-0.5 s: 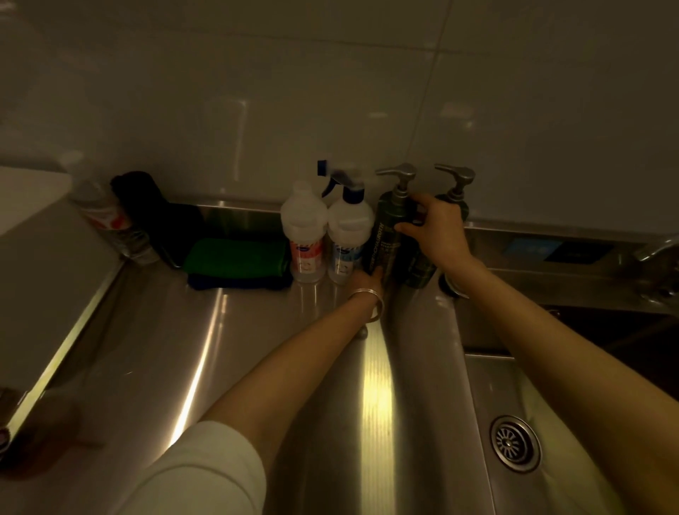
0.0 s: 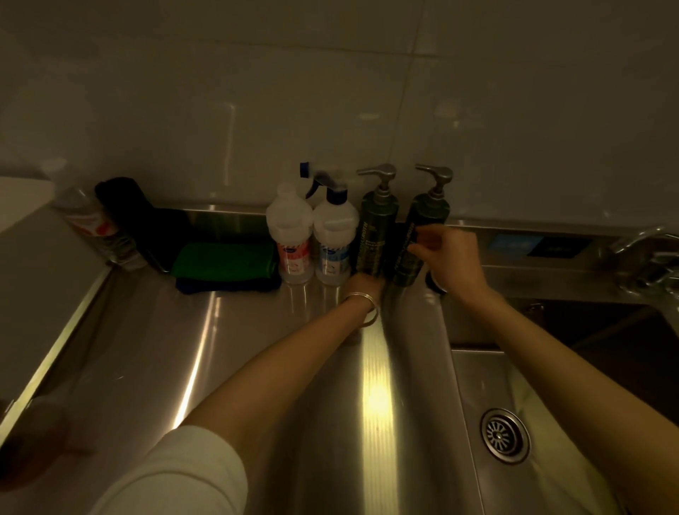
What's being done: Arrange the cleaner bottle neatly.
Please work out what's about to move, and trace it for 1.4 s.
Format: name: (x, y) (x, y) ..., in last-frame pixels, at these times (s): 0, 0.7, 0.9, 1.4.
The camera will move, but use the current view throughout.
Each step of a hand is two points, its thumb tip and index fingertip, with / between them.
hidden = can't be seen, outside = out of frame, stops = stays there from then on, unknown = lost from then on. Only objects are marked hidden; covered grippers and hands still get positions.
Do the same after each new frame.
left hand: (381, 279)/(377, 285) (407, 278)/(392, 268) (408, 277)/(392, 267) (400, 283)/(383, 275)
right hand: (410, 248)/(415, 228) (422, 231)/(441, 190) (424, 228)/(436, 195) (410, 230)/(424, 197)

